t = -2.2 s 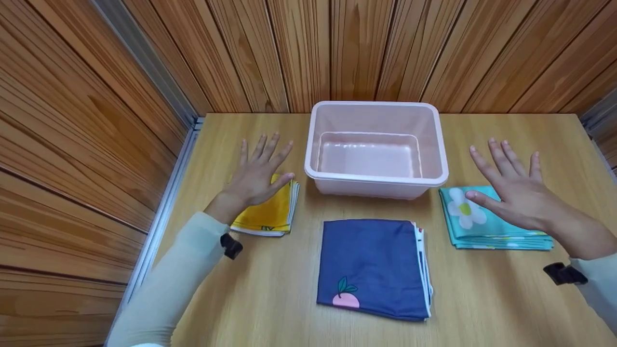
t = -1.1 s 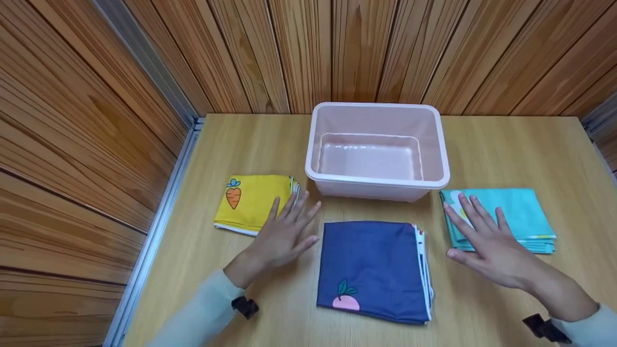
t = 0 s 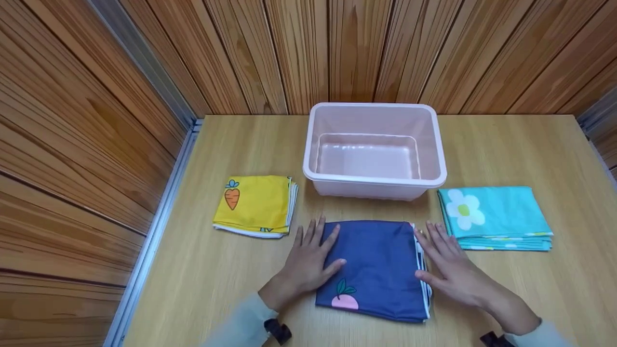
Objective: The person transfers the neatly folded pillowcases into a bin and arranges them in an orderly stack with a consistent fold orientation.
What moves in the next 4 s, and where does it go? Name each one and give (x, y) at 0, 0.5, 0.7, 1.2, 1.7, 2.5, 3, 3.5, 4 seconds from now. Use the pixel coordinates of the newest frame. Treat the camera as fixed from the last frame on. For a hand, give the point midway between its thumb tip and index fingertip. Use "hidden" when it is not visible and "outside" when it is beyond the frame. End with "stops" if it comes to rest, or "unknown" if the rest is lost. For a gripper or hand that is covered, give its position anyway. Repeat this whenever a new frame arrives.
left hand: (347, 244) (346, 243) (346, 242) (343, 238) (343, 234) (345, 239) (342, 236) (338, 233) (334, 227)
right hand: (419, 250) (417, 251) (412, 251) (411, 249) (420, 243) (416, 249) (416, 251) (424, 242) (422, 237)

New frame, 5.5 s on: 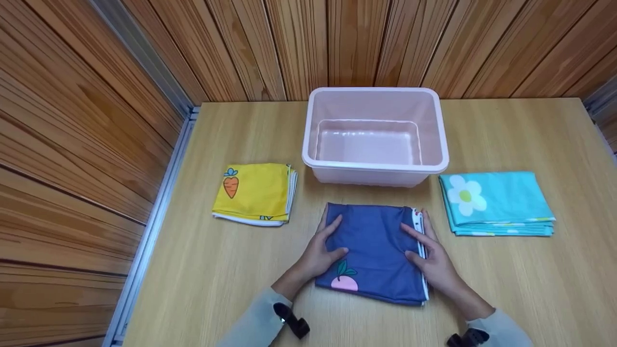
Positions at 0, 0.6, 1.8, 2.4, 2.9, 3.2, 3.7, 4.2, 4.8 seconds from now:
folded navy pillowcase with pink peach print: (373, 252) (374, 249) (378, 243) (380, 241) (380, 239) (380, 238) (381, 233) (382, 227) (385, 217)
left hand: (350, 230) (349, 226) (349, 218) (349, 216) (349, 213) (349, 211) unknown
right hand: (407, 238) (411, 234) (418, 225) (421, 223) (423, 220) (425, 217) (427, 211) (428, 205) (431, 196)

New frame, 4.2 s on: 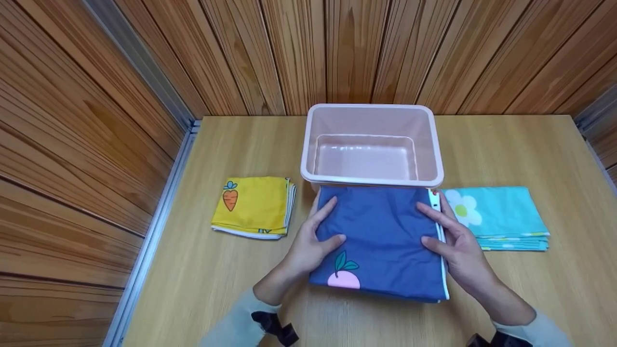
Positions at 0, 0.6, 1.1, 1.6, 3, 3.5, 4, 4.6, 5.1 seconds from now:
folded navy pillowcase with pink peach print: (379, 242) (381, 231) (383, 224) (382, 218) (380, 204) (380, 198) (382, 191) (381, 181) (379, 178)
left hand: (346, 214) (347, 204) (347, 197) (347, 191) (346, 178) (347, 173) (348, 164) (346, 156) (344, 154)
right hand: (424, 220) (426, 211) (427, 204) (426, 197) (422, 184) (424, 178) (426, 169) (427, 159) (424, 157)

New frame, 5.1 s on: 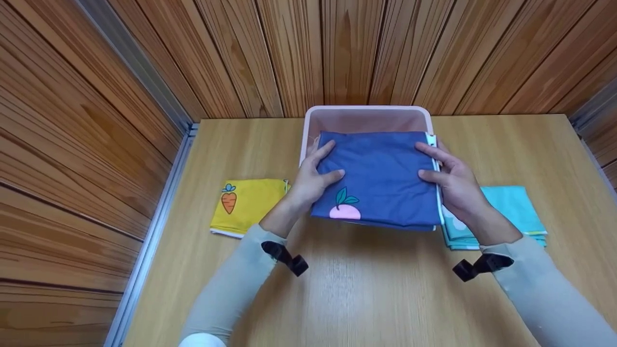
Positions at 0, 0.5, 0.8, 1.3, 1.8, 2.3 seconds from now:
folded navy pillowcase with pink peach print: (377, 179) (377, 176) (378, 173) (378, 168) (378, 162) (379, 157)
left hand: (342, 155) (344, 151) (344, 148) (345, 143) (345, 137) (345, 134)
right hand: (421, 157) (422, 154) (421, 152) (423, 146) (423, 140) (423, 136)

